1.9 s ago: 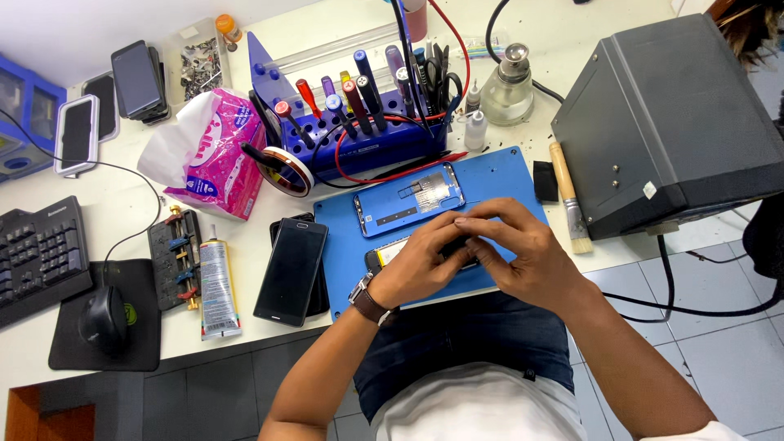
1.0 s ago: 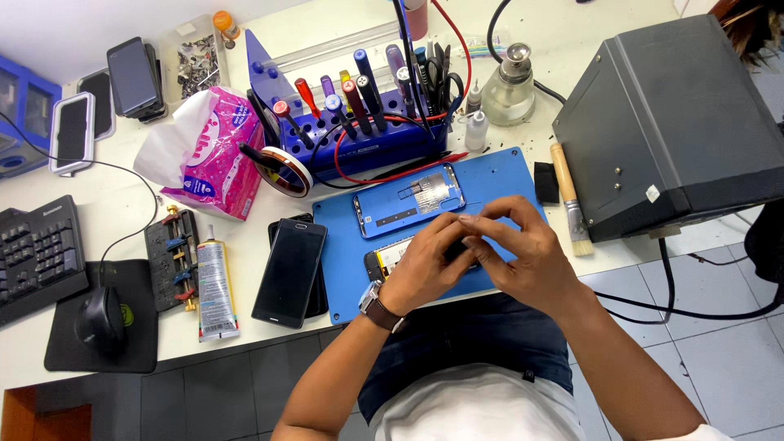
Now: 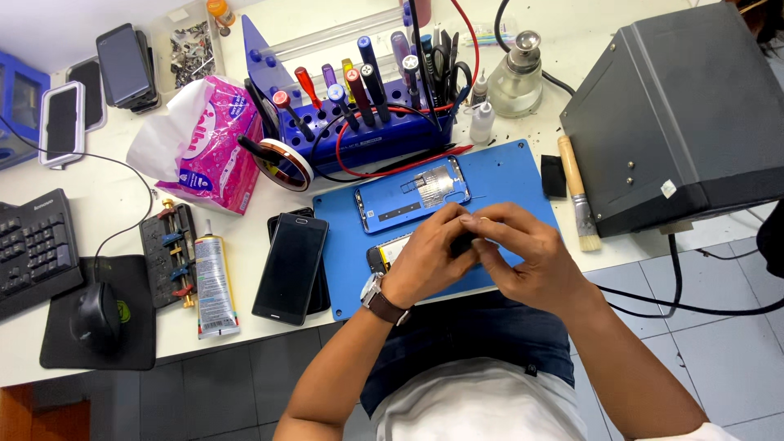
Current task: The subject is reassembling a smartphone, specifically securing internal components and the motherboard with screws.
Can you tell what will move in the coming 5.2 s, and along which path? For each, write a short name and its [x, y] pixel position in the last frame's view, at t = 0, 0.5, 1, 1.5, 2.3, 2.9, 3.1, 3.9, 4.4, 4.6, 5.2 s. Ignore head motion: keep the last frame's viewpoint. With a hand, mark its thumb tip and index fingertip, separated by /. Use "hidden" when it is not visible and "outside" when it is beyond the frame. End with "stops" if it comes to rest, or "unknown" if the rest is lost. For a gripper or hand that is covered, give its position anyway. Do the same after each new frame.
gold precision screwdriver: hidden hidden [500, 215] [518, 213] [520, 215] [507, 221] [504, 223] [495, 233] [488, 239] stops
left hand: [483, 246]/[474, 238] [483, 246]/[477, 241] [475, 257]/[483, 227] [477, 249]/[475, 248] [472, 240]/[481, 220] [464, 243]/[480, 230] [466, 244]/[480, 228] [470, 252]/[481, 231] [490, 259]/[496, 218] [495, 270]/[484, 201] [473, 272]/[476, 228]
right hand: [476, 238]/[461, 219] [474, 233]/[469, 203] [488, 226]/[492, 192] [514, 209]/[529, 174] [516, 210]/[531, 177] [496, 220]/[502, 189] [490, 225]/[497, 196] [476, 254]/[466, 248] [488, 250]/[478, 222] [485, 244]/[476, 222] [493, 244]/[482, 218]

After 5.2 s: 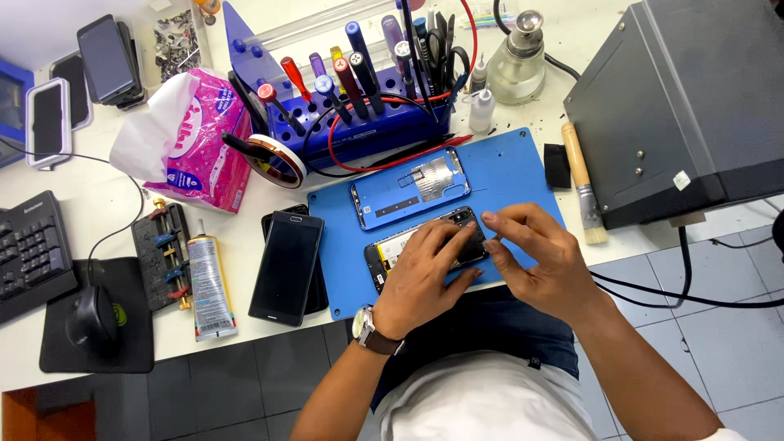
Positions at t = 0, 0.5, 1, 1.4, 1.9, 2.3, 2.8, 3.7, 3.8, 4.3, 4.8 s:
gold precision screwdriver: [491, 239] [490, 235] [491, 231] [491, 230] [494, 227] [492, 226] [505, 223] [481, 232] [478, 234] [463, 234] hidden
left hand: [473, 270]/[475, 224] [476, 265]/[476, 228] [474, 266]/[473, 229] [474, 268]/[473, 230] [476, 265]/[474, 229] [475, 267]/[473, 230] [474, 262]/[473, 233] [446, 263]/[450, 238] [447, 269]/[449, 245] stops
right hand: [493, 242]/[481, 216] [492, 239]/[480, 213] [492, 241]/[480, 209] [487, 237]/[481, 203] [484, 233]/[474, 198] [486, 236]/[478, 198] [498, 228]/[500, 188] [474, 234]/[478, 195] [474, 234]/[472, 198] [458, 239]/[455, 213] [442, 250]/[433, 235]

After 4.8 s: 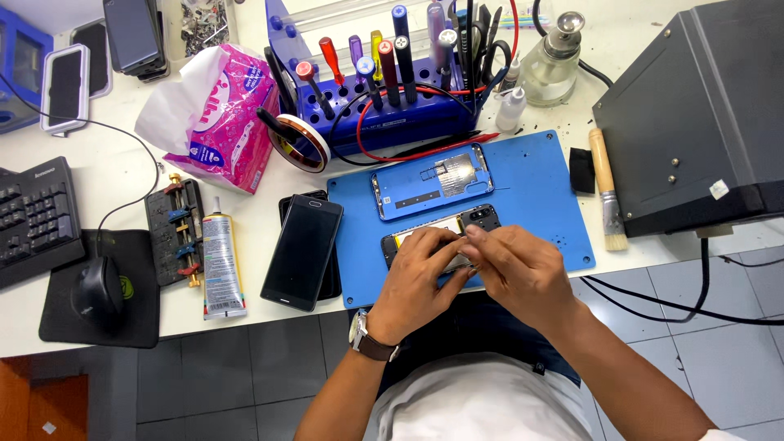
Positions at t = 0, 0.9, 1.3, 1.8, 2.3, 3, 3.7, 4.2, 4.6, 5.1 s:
gold precision screwdriver: hidden hidden hidden hidden hidden [477, 243] [473, 244] [476, 247] [484, 240] [508, 228]
left hand: [470, 270]/[469, 247] [478, 260]/[477, 258] [486, 266]/[483, 248] [486, 268]/[480, 245] [483, 262]/[475, 252] [480, 277]/[475, 231] [477, 275]/[476, 237] [477, 274]/[475, 237] [478, 275]/[474, 240] [478, 264]/[477, 244]
right hand: [466, 246]/[461, 229] [484, 255]/[469, 240] [479, 252]/[464, 233] [483, 251]/[466, 230] [483, 253]/[466, 230] [486, 252]/[469, 219] [481, 252]/[462, 219] [480, 254]/[461, 219] [489, 250]/[476, 212] [502, 239]/[512, 192]

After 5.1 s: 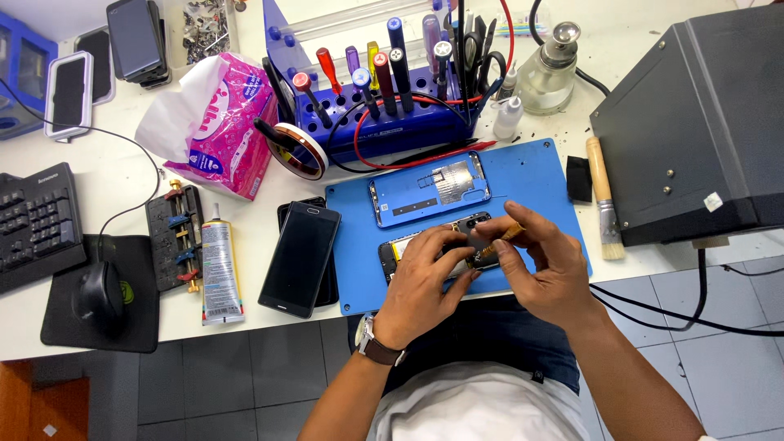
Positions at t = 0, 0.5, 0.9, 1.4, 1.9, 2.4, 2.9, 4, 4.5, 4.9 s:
gold precision screwdriver: [503, 238] [527, 229] [540, 203] [515, 204] stops
left hand: [474, 272]/[473, 252] [491, 249]/[497, 236] [459, 248]/[454, 215] [464, 277]/[454, 237] [464, 272]/[459, 245] [457, 274]/[454, 246] [455, 279]/[454, 245] [460, 266]/[437, 205] [458, 261]/[435, 203] [458, 259]/[433, 200]
right hand: [497, 248]/[507, 202] [516, 239]/[544, 190] [528, 210]/[567, 156] [502, 205]/[510, 181] [483, 230]/[487, 215] [469, 251]/[477, 241] [467, 250]/[471, 233] [481, 252]/[485, 193] [479, 247]/[483, 191] [477, 244]/[479, 189]

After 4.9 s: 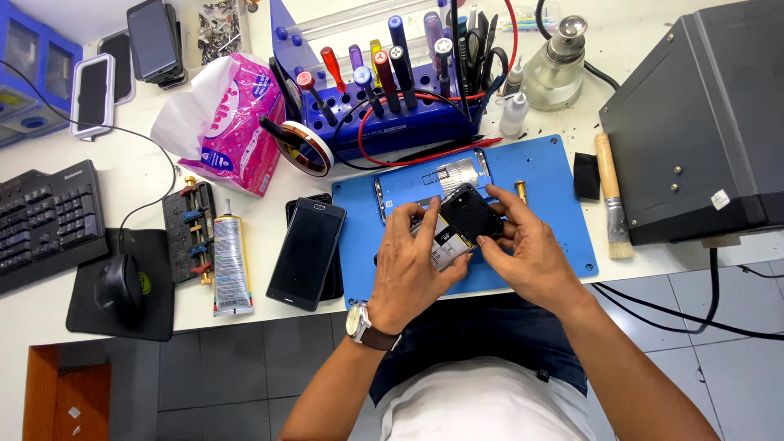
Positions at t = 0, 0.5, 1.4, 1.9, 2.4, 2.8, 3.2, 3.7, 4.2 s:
gold precision screwdriver: [523, 197] [523, 197] [516, 202] [499, 213] [494, 215] hidden hidden hidden hidden
opened smartphone with exposed battery: [443, 234] [445, 232] [451, 248] stops
left hand: [462, 256]/[437, 198] [458, 241]/[439, 195] [473, 274]/[467, 220] [474, 272]/[467, 226] [474, 273]/[466, 227] [474, 275]/[467, 227] [483, 257]/[488, 218] [484, 255]/[468, 184] [484, 265]/[468, 201]
right hand: [482, 242]/[485, 187] [486, 232]/[481, 192] [513, 215]/[545, 149] [494, 225]/[501, 177] [489, 229]/[492, 187] [471, 243]/[468, 218] [488, 238]/[482, 219] [473, 238]/[457, 223] [475, 243]/[459, 219]

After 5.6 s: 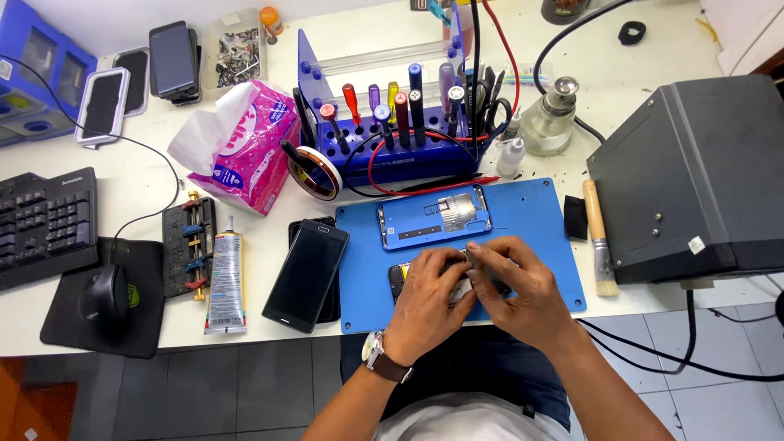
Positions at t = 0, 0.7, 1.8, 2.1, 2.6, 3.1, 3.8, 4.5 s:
gold precision screwdriver: hidden [483, 263] [486, 258] [493, 256] [504, 252] [498, 248] [403, 245] hidden
left hand: [475, 292]/[471, 270] [479, 295]/[473, 267] [475, 294]/[470, 267] [477, 292]/[470, 265] [474, 288]/[472, 263] [464, 269]/[469, 259] [415, 300]/[382, 255] [420, 303]/[391, 259]
right hand: [477, 270]/[466, 242] [482, 273]/[480, 243] [479, 270]/[481, 228] [477, 268]/[470, 233] [499, 259]/[506, 222] [498, 249]/[514, 211] [399, 248]/[394, 216] [382, 255]/[369, 236]

